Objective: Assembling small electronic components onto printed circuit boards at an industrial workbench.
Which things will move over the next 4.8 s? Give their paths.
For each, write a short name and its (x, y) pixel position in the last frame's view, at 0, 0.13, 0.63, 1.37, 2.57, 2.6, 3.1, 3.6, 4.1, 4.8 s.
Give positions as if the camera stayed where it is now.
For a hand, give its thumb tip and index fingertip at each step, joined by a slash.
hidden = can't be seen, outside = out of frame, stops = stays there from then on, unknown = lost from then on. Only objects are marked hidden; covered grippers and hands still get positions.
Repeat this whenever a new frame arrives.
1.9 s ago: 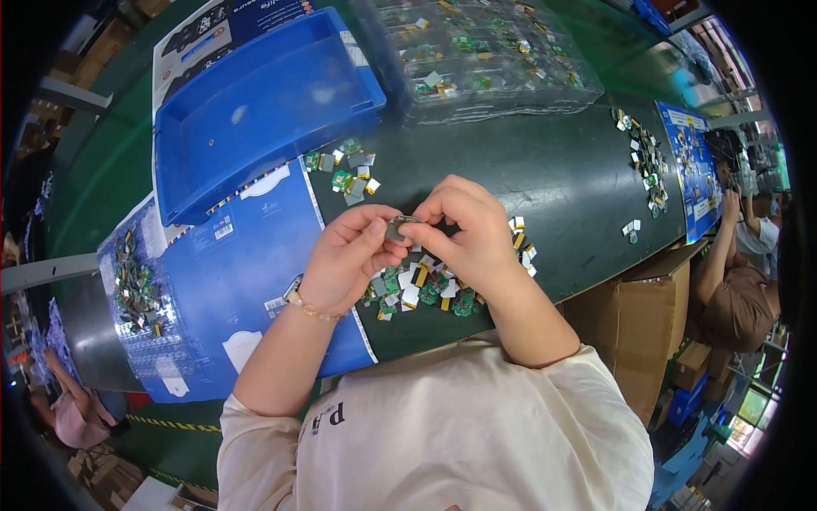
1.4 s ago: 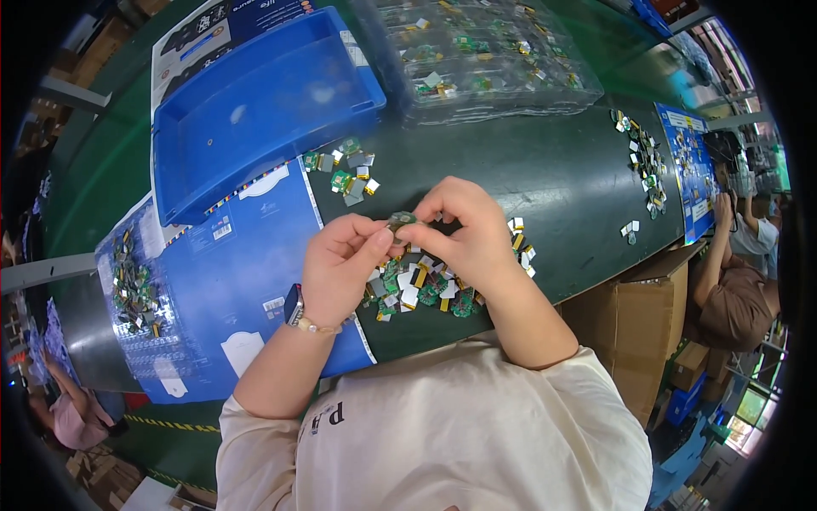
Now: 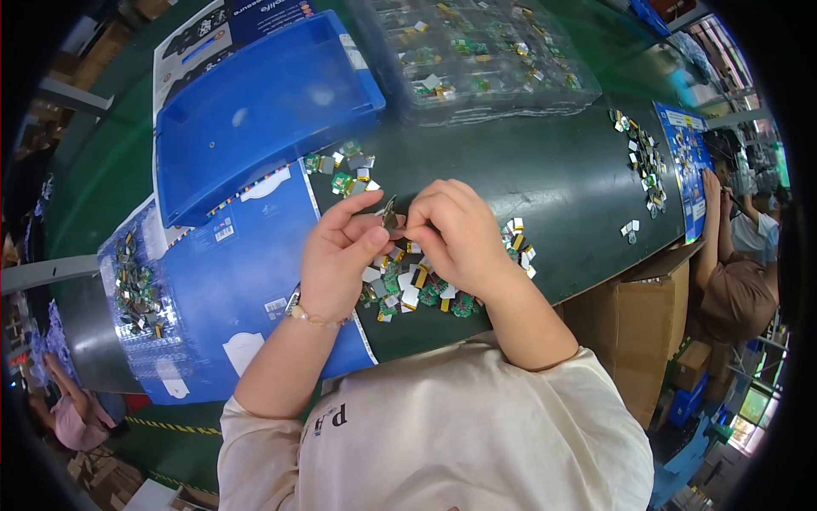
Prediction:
small green circuit board with battery: (388, 216) (375, 202) (346, 191) hidden hidden hidden hidden hidden hidden hidden
small green circuit board with battery: hidden hidden hidden hidden (405, 228) (404, 224) (416, 227) (425, 229) (467, 208) (377, 210)
small clear backing film: hidden (416, 225) (441, 205) (441, 205) (441, 205) (441, 205) (441, 205) (441, 205) (441, 205) hidden
left hand: (384, 230)/(380, 196) (370, 217)/(368, 190) (343, 202)/(350, 194) (321, 191)/(339, 166) (373, 223)/(376, 194) (377, 223)/(376, 191) (393, 231)/(404, 219) (397, 241)/(405, 224) (387, 238)/(396, 232) (367, 219)/(376, 210)
right hand: (413, 226)/(421, 221) (430, 213)/(439, 211) (453, 197)/(461, 187) (417, 287)/(419, 267) (411, 244)/(415, 218) (410, 247)/(415, 221) (442, 231)/(432, 225) (435, 234)/(441, 229) (481, 195)/(477, 196) (388, 208)/(378, 193)

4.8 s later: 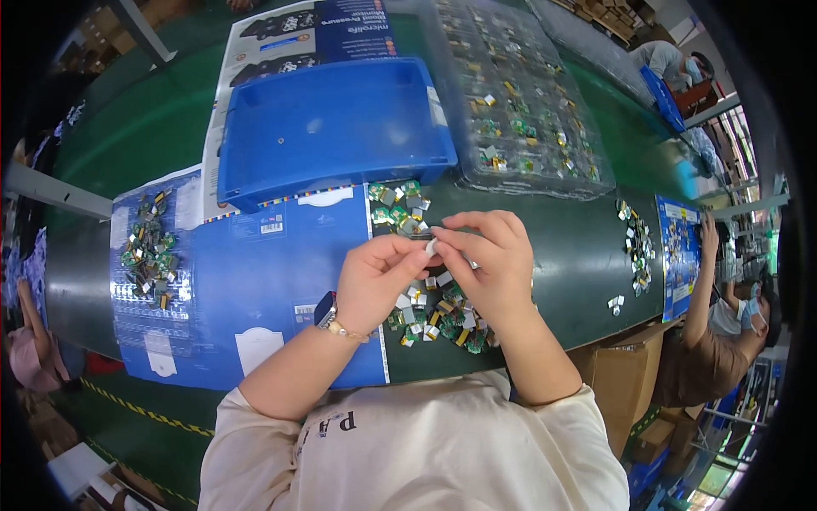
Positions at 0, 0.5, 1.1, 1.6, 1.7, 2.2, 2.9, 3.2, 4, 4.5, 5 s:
small green circuit board with battery: (433, 248) (407, 227) (438, 248) (438, 259) (438, 262) (438, 273) (423, 276) (418, 279) (435, 258) (463, 254) (452, 254)
left hand: (421, 253)/(428, 248) (401, 236)/(401, 220) (426, 245)/(434, 242) (432, 256)/(443, 235) (433, 258)/(445, 240) (420, 259)/(437, 250) (410, 259)/(422, 273) (407, 264)/(414, 281) (423, 257)/(429, 233) (439, 250)/(455, 234) (446, 261)/(456, 238)
right hand: (443, 248)/(442, 234) (419, 227)/(419, 218) (443, 258)/(444, 240) (449, 273)/(458, 260) (450, 278)/(460, 265) (445, 288)/(453, 275) (440, 272)/(446, 266) (434, 273)/(444, 266) (434, 270)/(442, 246) (448, 257)/(455, 244) (459, 249)/(466, 241)

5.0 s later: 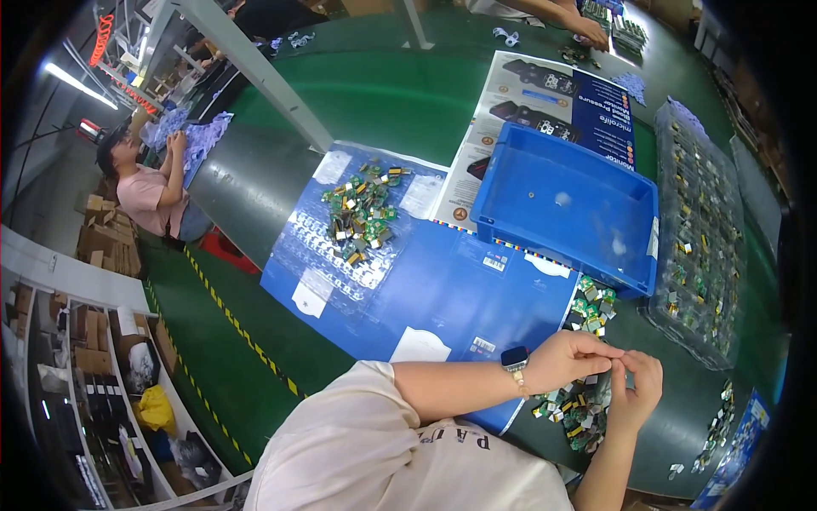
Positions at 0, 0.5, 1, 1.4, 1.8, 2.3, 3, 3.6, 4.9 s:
small green circuit board with battery: (612, 365) (605, 361) (598, 357) (586, 322) (590, 335) (609, 359) (604, 359) (603, 366) (598, 381)
left hand: (604, 367)/(619, 353) (603, 371)/(622, 359) (589, 357)/(603, 350) (580, 318)/(590, 313) (581, 331)/(593, 325) (584, 387)/(604, 370) (592, 366)/(605, 338) (590, 356)/(601, 349) (590, 367)/(598, 373)
right hand: (616, 363)/(625, 361) (616, 367)/(627, 367) (609, 359)/(618, 357) (633, 314)/(641, 311) (622, 310)/(620, 314) (614, 364)/(609, 359) (609, 378)/(616, 364) (605, 376)/(607, 367) (596, 387)/(606, 390)

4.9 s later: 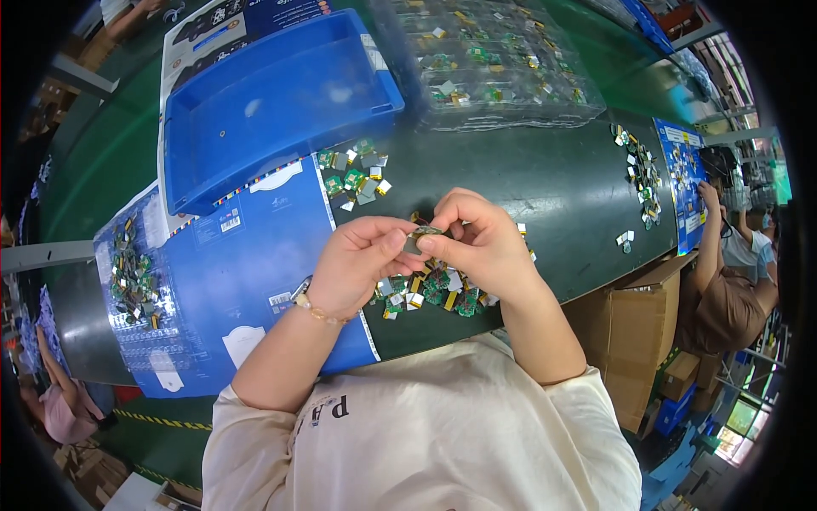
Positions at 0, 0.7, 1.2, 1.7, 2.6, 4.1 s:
small green circuit board with battery: (420, 239) (412, 229) (417, 229) (416, 219) (402, 216) (399, 210)
left hand: (394, 234)/(415, 230) (387, 223)/(405, 222) (397, 240)/(404, 235) (394, 233)/(406, 226) (390, 234)/(394, 216) (385, 228)/(401, 209)
right hand: (421, 247)/(438, 240) (414, 236)/(434, 234) (413, 240)/(422, 214) (420, 235)/(424, 202) (424, 220)/(434, 213) (432, 239)/(421, 225)

